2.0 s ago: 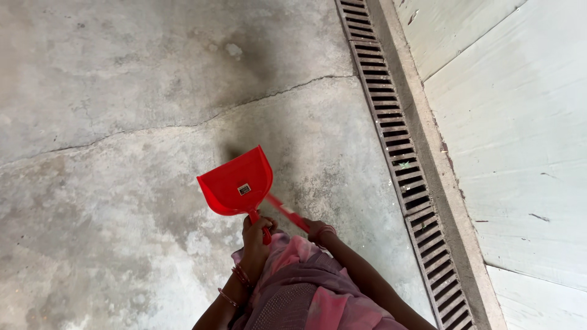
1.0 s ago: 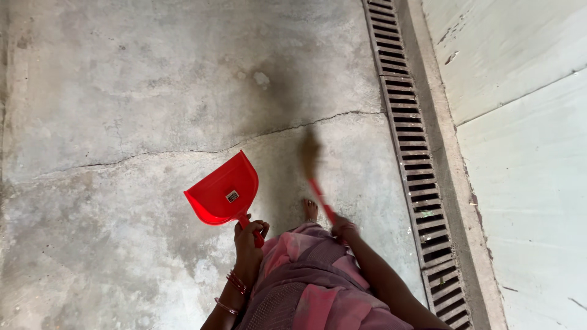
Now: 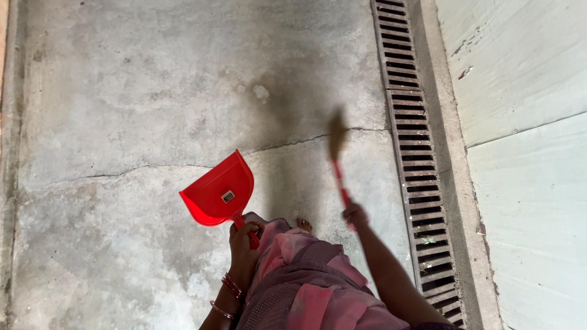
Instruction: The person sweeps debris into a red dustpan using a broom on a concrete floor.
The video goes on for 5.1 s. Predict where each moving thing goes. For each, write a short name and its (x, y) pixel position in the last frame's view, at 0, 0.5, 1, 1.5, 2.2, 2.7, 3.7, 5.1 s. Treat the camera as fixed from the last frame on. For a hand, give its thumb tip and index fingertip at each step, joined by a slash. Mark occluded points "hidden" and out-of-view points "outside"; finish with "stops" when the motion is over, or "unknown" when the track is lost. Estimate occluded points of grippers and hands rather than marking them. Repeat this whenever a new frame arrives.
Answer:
red plastic dustpan: (220, 192) (228, 149) (207, 116) (204, 93) (197, 55) (215, 11) outside outside
grass broom with red handle: (337, 170) (277, 147) (337, 117) (251, 116) (331, 69) (256, 43) outside outside
left hand: (253, 226)/(245, 216) (256, 184)/(249, 176) (234, 146)/(229, 140) (230, 124)/(226, 120) (227, 80)/(222, 80) (244, 39)/(238, 39) outside outside
right hand: (345, 215)/(346, 212) (313, 201)/(314, 176) (321, 154)/(332, 149) (287, 148)/(281, 127) (323, 103)/(328, 97) (307, 74)/(297, 60) (272, 31)/(273, 20) outside

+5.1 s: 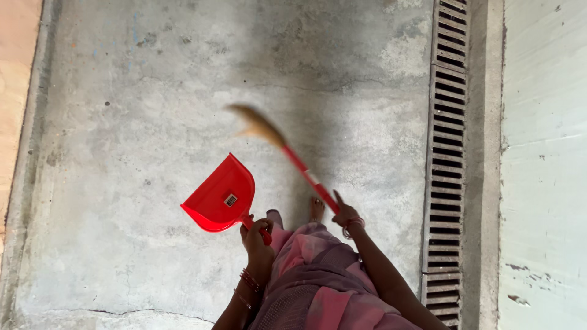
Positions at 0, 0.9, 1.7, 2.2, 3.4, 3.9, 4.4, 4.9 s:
red plastic dustpan: (222, 195) (250, 115) (223, 57) (238, 13) outside outside outside outside
grass broom with red handle: (291, 154) (299, 135) (372, 99) (290, 35) outside outside outside outside
left hand: (263, 223)/(252, 215) (279, 150)/(271, 142) (252, 88)/(246, 86) (269, 45)/(260, 43) outside outside outside outside
right hand: (331, 219)/(333, 184) (333, 184)/(327, 164) (348, 129)/(353, 132) (328, 86)/(329, 64) (336, 33)/(339, 13) (349, 10)/(357, 9) outside outside

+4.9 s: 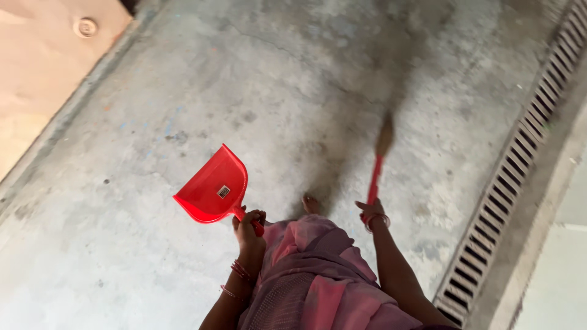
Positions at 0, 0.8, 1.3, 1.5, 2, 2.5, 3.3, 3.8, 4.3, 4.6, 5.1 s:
red plastic dustpan: (216, 187) (209, 181) (182, 144) (196, 134) (234, 99) (234, 84) outside outside outside outside outside
grass broom with red handle: (378, 165) (266, 142) (300, 99) (242, 119) (166, 121) (203, 105) (172, 60) (134, 100) (74, 109) (113, 52) (59, 104)
left hand: (255, 214)/(244, 207) (256, 194)/(244, 194) (226, 158)/(217, 156) (228, 157)/(224, 152) (253, 129)/(239, 121) (230, 116)/(236, 122) (212, 78)/(215, 83) (162, 100)/(169, 103) (139, 104)/(132, 111) (143, 80)/(143, 78) (97, 96)/(100, 100)
right hand: (353, 199)/(368, 194) (325, 179)/(313, 155) (302, 137)/(309, 130) (265, 149)/(269, 139) (234, 118)/(229, 130) (227, 110)/(228, 120) (224, 27)/(223, 38) (182, 20)/(187, 38) (139, 5)/(146, 20) (114, 8)/(122, 23) outside/(103, 3)

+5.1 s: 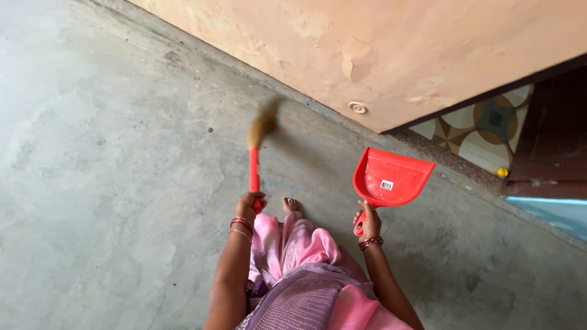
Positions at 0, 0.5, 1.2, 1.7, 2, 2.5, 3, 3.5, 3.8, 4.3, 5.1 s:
red plastic dustpan: (391, 178) (346, 123) (325, 108) (316, 80) (284, 61) (234, 35) (159, 9) outside outside (93, 7) (5, 15)
grass broom with red handle: (254, 155) (212, 164) (187, 187) (245, 125) (222, 118) (84, 102) (147, 94) (60, 104) (109, 149) (146, 121) (59, 179)
left hand: (266, 190)/(264, 191) (250, 220)/(239, 214) (227, 204)/(221, 204) (238, 177)/(237, 172) (226, 148)/(220, 147) (138, 114)/(130, 117) (178, 129)/(176, 128) (135, 111)/(125, 117) (169, 109)/(164, 124) (165, 86)/(168, 88) (114, 116)/(112, 138)
right hand: (366, 202)/(359, 202) (333, 158)/(328, 161) (321, 144)/(322, 151) (304, 125)/(304, 120) (274, 108)/(276, 104) (235, 85)/(238, 81) (183, 55)/(183, 54) (162, 24)/(162, 25) (145, 29)/(144, 30) (137, 29)/(139, 31) (66, 42)/(65, 41)

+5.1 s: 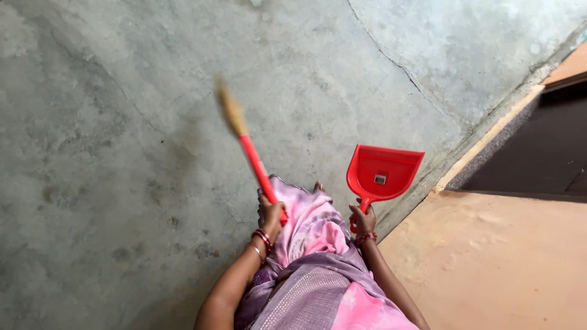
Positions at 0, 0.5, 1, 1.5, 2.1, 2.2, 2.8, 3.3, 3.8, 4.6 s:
red plastic dustpan: (382, 172) (369, 125) (372, 81) (348, 71) (332, 22) (333, 17) outside outside outside outside
grass broom with red handle: (248, 146) (295, 148) (296, 94) (217, 131) (304, 45) (288, 23) (231, 23) outside outside outside
left hand: (284, 207)/(270, 193) (308, 186)/(306, 184) (309, 161)/(299, 146) (254, 145)/(251, 146) (295, 95)/(294, 79) (283, 89)/(277, 72) (256, 57)/(247, 55) (288, 21)/(279, 9) outside outside
right hand: (351, 203)/(357, 198) (354, 156)/(357, 156) (363, 114)/(371, 114) (354, 100)/(356, 102) (333, 58)/(337, 57) (331, 55)/(336, 53) (326, 5)/(330, 7) outside outside outside

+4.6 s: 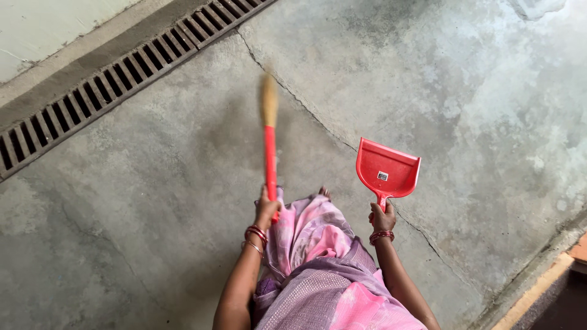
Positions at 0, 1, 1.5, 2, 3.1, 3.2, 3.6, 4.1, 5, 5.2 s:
red plastic dustpan: (386, 169) (438, 119) (460, 126) (476, 96) (489, 30) (495, 24) (520, 12) (533, 14) (519, 51) (508, 68)
grass broom with red handle: (271, 138) (377, 116) (333, 58) (406, 81) (419, 23) (439, 24) outside outside outside (502, 26)
left hand: (278, 206)/(265, 182) (341, 156)/(339, 137) (333, 104)/(326, 91) (374, 100)/(378, 96) (391, 39)/(395, 37) (402, 35)/(406, 33) (414, 1)/outside outside outside outside/(471, 1)
right hand: (373, 201)/(379, 197) (422, 142)/(425, 143) (438, 145)/(441, 148) (452, 111)/(456, 116) (467, 45)/(469, 50) (472, 39)/(474, 44) (495, 25)/(497, 31) (509, 18)/(510, 27) (489, 33)/(487, 45) (480, 47)/(476, 57)

